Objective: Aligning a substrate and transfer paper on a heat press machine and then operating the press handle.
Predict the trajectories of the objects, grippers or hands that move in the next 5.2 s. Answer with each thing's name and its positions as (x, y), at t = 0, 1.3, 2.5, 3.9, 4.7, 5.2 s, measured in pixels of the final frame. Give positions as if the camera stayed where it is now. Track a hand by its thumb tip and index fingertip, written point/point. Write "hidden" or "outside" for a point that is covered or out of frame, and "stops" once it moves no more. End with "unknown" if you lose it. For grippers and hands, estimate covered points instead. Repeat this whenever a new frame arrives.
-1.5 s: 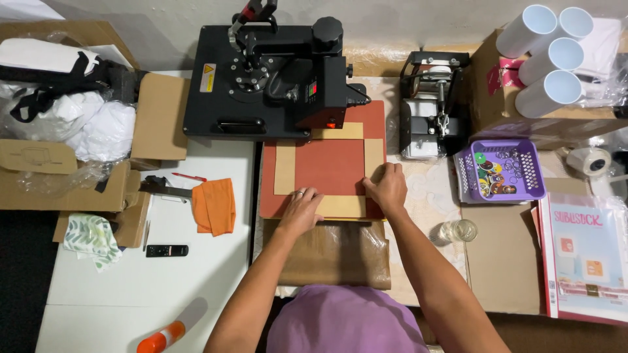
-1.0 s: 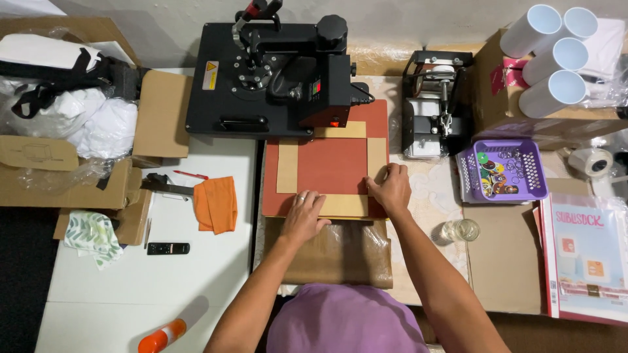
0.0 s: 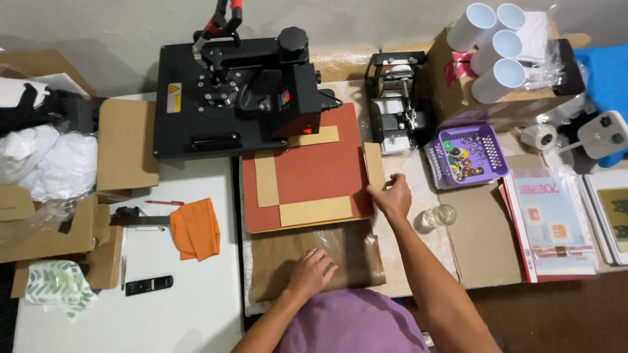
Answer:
tan cardboard strip: (374, 169) (395, 204) stops
purple basket of keychains: (470, 155) (470, 155) (469, 157) outside stops
left hand: (336, 266)/(330, 265) (445, 232)/(442, 234) (451, 172)/(440, 167) (615, 198)/(611, 199) (502, 161)/(496, 161) (447, 172)/(422, 173)
right hand: (370, 187)/(391, 180) (513, 229)/(507, 228) (488, 175)/(493, 173) outside (579, 153)/(576, 143) (483, 166)/(490, 164)

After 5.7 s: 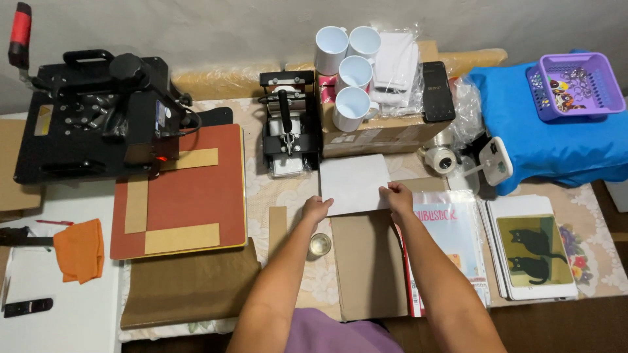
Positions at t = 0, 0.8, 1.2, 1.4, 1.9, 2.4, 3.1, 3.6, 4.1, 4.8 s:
white rectangular substrate sheet: (354, 184) (357, 190) (360, 195) (361, 196) (363, 194) (296, 224) (198, 253) (180, 214) (183, 200) (175, 199)
left hand: (333, 199)/(322, 200) (332, 195)/(320, 197) (336, 198)/(323, 198) (335, 196)/(326, 197) (338, 202)/(341, 182) (266, 232)/(269, 226) (165, 265)/(171, 235) (151, 219)/(148, 213) (155, 208)/(153, 199) (149, 208)/(143, 200)
right hand: (379, 186)/(386, 185) (383, 195)/(391, 188) (381, 202)/(393, 196) (384, 203)/(393, 199) (395, 202)/(403, 194) (351, 219)/(357, 211) (242, 246)/(245, 245) (209, 205)/(214, 205) (216, 198)/(222, 194) (211, 200)/(216, 192)

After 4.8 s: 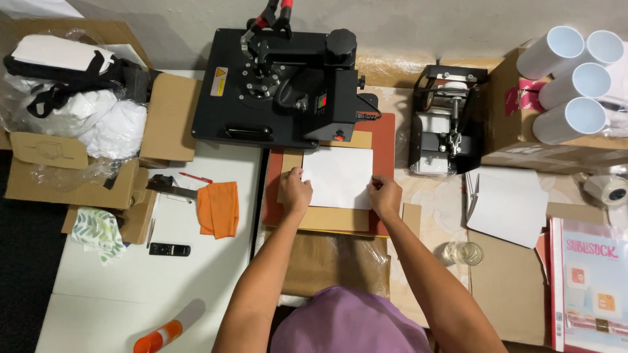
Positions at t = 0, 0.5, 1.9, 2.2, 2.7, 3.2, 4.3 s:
tan cardboard strip: (411, 224) (411, 224) (411, 224) (411, 224) (411, 224) (411, 224) (381, 175)
left hand: (307, 182)/(302, 172) (308, 185)/(301, 176) (296, 196)/(278, 183) (313, 239)/(289, 198) (310, 227)/(294, 198) (333, 225)/(318, 202) (343, 246)/(338, 236)
right hand: (371, 185)/(374, 178) (369, 189)/(372, 180) (340, 209)/(354, 189) (348, 161)/(352, 146) (347, 156)/(353, 146) (400, 239)/(408, 230) (392, 196)/(391, 186)

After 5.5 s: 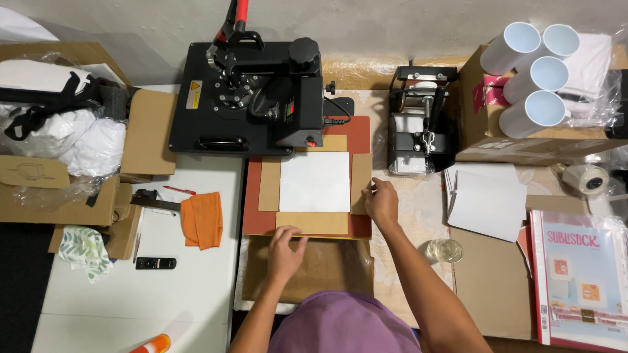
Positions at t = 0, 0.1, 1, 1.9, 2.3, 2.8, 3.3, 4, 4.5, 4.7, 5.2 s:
brown teflon sheet: (314, 267) (314, 267) (310, 267) (308, 279) (311, 250) (316, 195) (319, 187) (316, 182) (316, 183) (321, 183) (321, 183)
left hand: (306, 238)/(302, 234) (296, 232)/(291, 226) (266, 270)/(248, 270) (223, 279)/(219, 266) (244, 221)/(248, 218) (250, 195)/(254, 194) (248, 175)/(249, 174) (254, 164)/(241, 163) (254, 165)/(239, 163) (233, 164)/(218, 164) (231, 143)/(229, 137)
right hand: (366, 189)/(375, 179) (365, 190)/(372, 179) (363, 277)/(367, 274) (392, 299)/(399, 272) (377, 257)/(377, 233) (371, 208)/(373, 184) (374, 176)/(374, 155) (380, 172)/(385, 167) (380, 173)/(385, 168) (381, 179)/(389, 175) (311, 284)/(311, 281)

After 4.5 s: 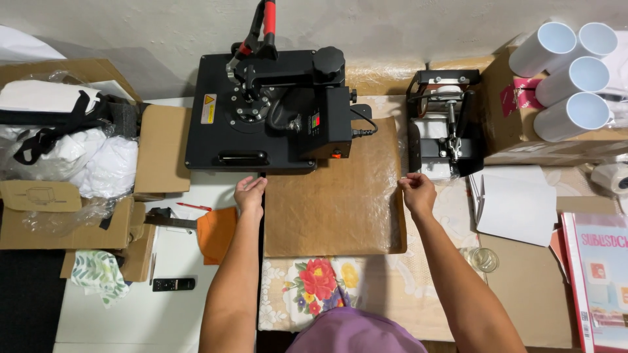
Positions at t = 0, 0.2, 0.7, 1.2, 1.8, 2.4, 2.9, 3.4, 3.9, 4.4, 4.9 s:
black heat press swing-away head: (261, 111) (261, 111) (261, 111) (273, 152) (327, 188) stops
left hand: (268, 179)/(251, 178) (246, 179)/(231, 179) (244, 158)/(242, 151) (305, 204)/(288, 182) (376, 211)/(378, 186) (264, 189)/(257, 181) (264, 196)/(259, 186) (271, 203)/(257, 189) (274, 206)/(258, 191) (290, 192)/(272, 172) (365, 94)/(341, 57)
right hand: (400, 182)/(405, 176) (404, 189)/(412, 185) (342, 307)/(341, 303) (375, 298)/(379, 284) (386, 204)/(404, 179) (391, 195)/(406, 173) (393, 194)/(408, 170) (374, 157)/(387, 124) (369, 139)/(380, 101) (380, 163)/(393, 139) (391, 222)/(398, 206)

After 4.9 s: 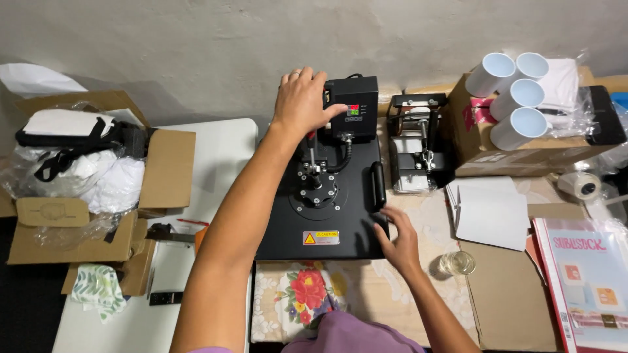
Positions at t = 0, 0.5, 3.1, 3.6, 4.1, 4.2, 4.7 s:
clear drinking glass: (456, 263) (456, 263) (437, 334) (424, 328) (368, 310) (335, 292) (233, 313)
left hand: (343, 112)/(322, 83) (395, 225)/(388, 202) outside outside outside/(334, 291) (348, 318)/(311, 273) (247, 316)/(212, 315)
right hand: (374, 225)/(380, 211) (440, 272)/(482, 278) (396, 293)/(402, 301) unknown

